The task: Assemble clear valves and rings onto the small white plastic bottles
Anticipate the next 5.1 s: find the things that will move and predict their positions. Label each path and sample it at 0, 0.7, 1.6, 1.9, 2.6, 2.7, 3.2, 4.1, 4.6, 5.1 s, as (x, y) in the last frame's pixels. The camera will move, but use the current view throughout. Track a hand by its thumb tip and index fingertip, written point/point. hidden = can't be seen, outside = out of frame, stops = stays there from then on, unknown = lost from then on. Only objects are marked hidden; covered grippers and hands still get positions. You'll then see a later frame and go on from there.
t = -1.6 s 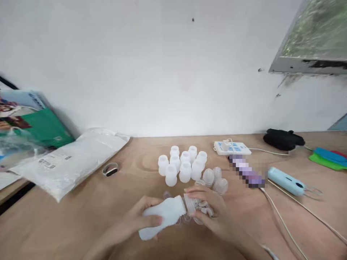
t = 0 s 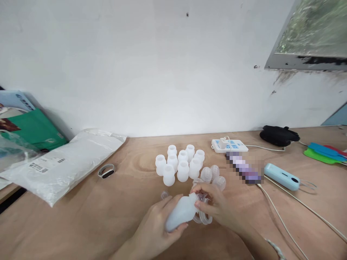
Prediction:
white plastic bottle: (181, 212) (172, 201) (166, 206) (156, 185) (146, 164) stops
clear ring with fitted valve: (195, 201) (185, 192) (180, 194) (163, 174) (145, 157) stops
clear dome cap: hidden (208, 175) (186, 190) (164, 170) (144, 154) stops
clear silicone valve: hidden hidden hidden (166, 204) (166, 204) (166, 204) (166, 202) (179, 194) (186, 199) (189, 201)
clear screw ring: hidden hidden hidden hidden hidden hidden (198, 185) (185, 198) (188, 200) (187, 203)
left hand: (184, 219)/(187, 202) (173, 207)/(175, 188) (173, 210)/(173, 190) (160, 189)/(158, 174) (150, 163)/(149, 158) (148, 165)/(146, 159) (163, 197)/(164, 203) (183, 193)/(180, 199) (189, 200)/(189, 206) (196, 214)/(187, 198)
right hand: (193, 201)/(192, 199) (204, 175)/(204, 168) (190, 194)/(188, 182) (202, 181)/(196, 169) (201, 183)/(197, 185) (200, 184)/(197, 186) (198, 188)/(197, 195) (190, 208)/(187, 208) (193, 200)/(190, 196) (194, 200)/(195, 205)

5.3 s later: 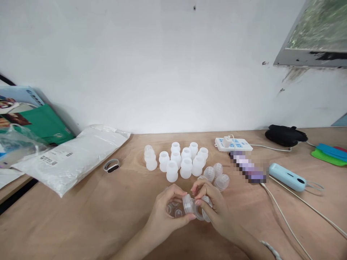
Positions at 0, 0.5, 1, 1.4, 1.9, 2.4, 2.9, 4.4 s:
white plastic bottle: (164, 161) (164, 161) (164, 161) (160, 164) (163, 215) (170, 219) (184, 204) (180, 210)
clear silicone valve: (192, 204) (187, 212) (200, 200) (203, 198) (200, 199) (197, 205) (202, 199) (203, 202)
clear screw ring: (188, 205) (180, 213) (193, 201) (197, 197) (193, 199) (191, 206) (196, 200) (198, 203)
left hand: (195, 216)/(186, 201) (186, 224)/(178, 210) (168, 173)/(171, 167) (155, 162)/(160, 162) (178, 195)/(179, 181) (189, 216)/(183, 192) (188, 217)/(189, 199) (191, 234)/(184, 220)
right hand: (198, 197)/(199, 204) (196, 205)/(199, 214) (190, 211)/(190, 192) (193, 204)/(193, 187) (192, 206)/(190, 191) (188, 220)/(183, 197) (192, 206)/(189, 195) (192, 213)/(190, 199)

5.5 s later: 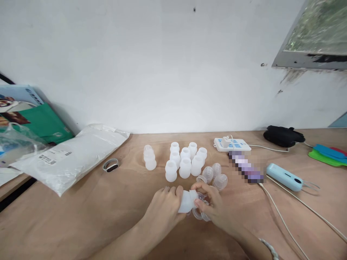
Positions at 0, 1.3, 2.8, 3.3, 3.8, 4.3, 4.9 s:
white plastic bottle: (181, 202) (165, 202) (148, 169) stops
clear silicone valve: (200, 198) (186, 197) hidden hidden hidden hidden hidden
clear screw ring: (194, 199) (176, 198) (147, 162) stops
clear dome cap: hidden (185, 197) (147, 158) stops
clear silicone valve: hidden hidden (158, 205) (159, 203) (169, 195) (180, 200) (183, 202)
clear screw ring: hidden hidden (199, 195) (199, 195) (188, 199) (182, 199) (181, 203)
left hand: (177, 208)/(180, 201) (166, 200)/(168, 193) (152, 182)/(153, 183) (161, 207)/(162, 206) (176, 198)/(177, 192) (183, 207)/(187, 198) (188, 216)/(187, 195)
right hand: (193, 200)/(191, 196) (182, 207)/(179, 190) (197, 197)/(199, 197) (199, 191)/(197, 194) (193, 194)/(183, 190) (188, 198)/(186, 198) (190, 201)/(189, 206)

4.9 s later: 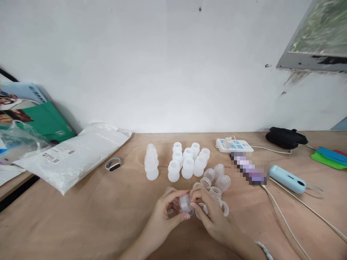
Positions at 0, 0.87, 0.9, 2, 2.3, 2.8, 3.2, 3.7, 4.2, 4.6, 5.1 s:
white plastic bottle: (174, 171) (174, 171) (174, 171) (174, 171) (173, 171) (173, 207) (173, 210) (180, 207) (180, 211) (180, 213) (187, 206)
clear silicone valve: (187, 202) (189, 202) (190, 203) (197, 198) (200, 196) (202, 196) (202, 201) (202, 196) (202, 196) (201, 196) (206, 195)
clear screw ring: (185, 204) (183, 202) (184, 203) (190, 199) (192, 196) (196, 196) (196, 202) (196, 199) (196, 199) (196, 199) (199, 197)
left hand: (191, 216)/(191, 196) (188, 211)/(187, 196) (188, 212)/(187, 196) (179, 177)/(173, 164) (177, 175)/(175, 165) (183, 211)/(182, 196) (184, 206)/(185, 202) (190, 216)/(188, 202) (194, 212)/(188, 203) (192, 212)/(187, 203) (191, 212)/(194, 193)
right hand: (193, 202)/(193, 207) (191, 201)/(190, 206) (192, 201)/(190, 207) (189, 207)/(189, 191) (191, 203)/(191, 187) (201, 201)/(194, 192) (198, 208)/(191, 193) (204, 194)/(196, 173) (202, 203)/(195, 176) (201, 212)/(193, 180) (195, 198)/(195, 198)

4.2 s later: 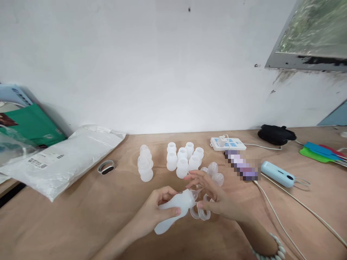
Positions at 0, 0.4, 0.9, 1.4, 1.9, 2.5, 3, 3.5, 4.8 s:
white plastic bottle: (173, 212) (173, 214) (180, 206) (168, 196) (165, 200) (163, 198) (155, 167) stops
clear silicone valve: (195, 195) (194, 195) (199, 194) (184, 183) (184, 187) (183, 184) hidden hidden hidden
clear screw ring: (189, 199) (188, 199) (193, 197) (178, 188) (178, 191) (177, 188) (157, 160) (156, 157) (156, 157)
clear dome cap: hidden hidden (217, 181) (215, 177) (194, 183) (183, 184) (157, 156) (156, 153) (156, 153)
clear screw ring: hidden hidden hidden (192, 189) (192, 189) (192, 189) (192, 189) (192, 189) (166, 192)
left hand: (186, 212)/(182, 203) (185, 211)/(181, 203) (184, 211)/(187, 192) (170, 201)/(169, 187) (171, 204)/(170, 188) (171, 205)/(167, 187) (130, 186)/(133, 175) (146, 183)/(149, 182) (164, 198)/(164, 182)
right hand: (195, 203)/(188, 176) (193, 211)/(186, 180) (188, 198)/(189, 197) (213, 164)/(212, 163) (201, 179)/(194, 172) (183, 192)/(179, 176) (159, 163)/(154, 152) (168, 157)/(165, 151) (167, 187)/(164, 185)

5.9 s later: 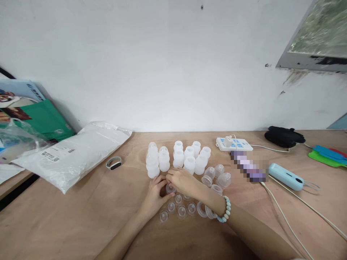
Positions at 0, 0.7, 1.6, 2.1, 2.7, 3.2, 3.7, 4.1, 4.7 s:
white plastic bottle: (178, 146) (178, 146) (178, 146) (178, 147) (181, 162) (180, 186) (181, 188) (180, 188) (178, 186)
clear silicone valve: (170, 188) (171, 187) (178, 174) (178, 139) (208, 152) (207, 182) (206, 184) (205, 183) (202, 179)
clear screw ring: (171, 189) (171, 189) (177, 178) (178, 142) (201, 154) (200, 182) (200, 184) (198, 184) (195, 181)
left hand: (174, 192)/(173, 186) (174, 193)/(174, 186) (170, 189)/(164, 173) (166, 184)/(165, 174) (168, 196)/(160, 169) (168, 184)/(174, 183) (175, 199)/(174, 183) (175, 196)/(172, 182) (173, 190)/(172, 184)
right hand: (169, 184)/(168, 183) (172, 183)/(170, 185) (179, 180)/(173, 171) (173, 145)/(172, 141) (197, 163)/(194, 149) (192, 195)/(190, 178) (193, 183)/(194, 184) (196, 193)/(193, 171) (196, 194)/(191, 176)

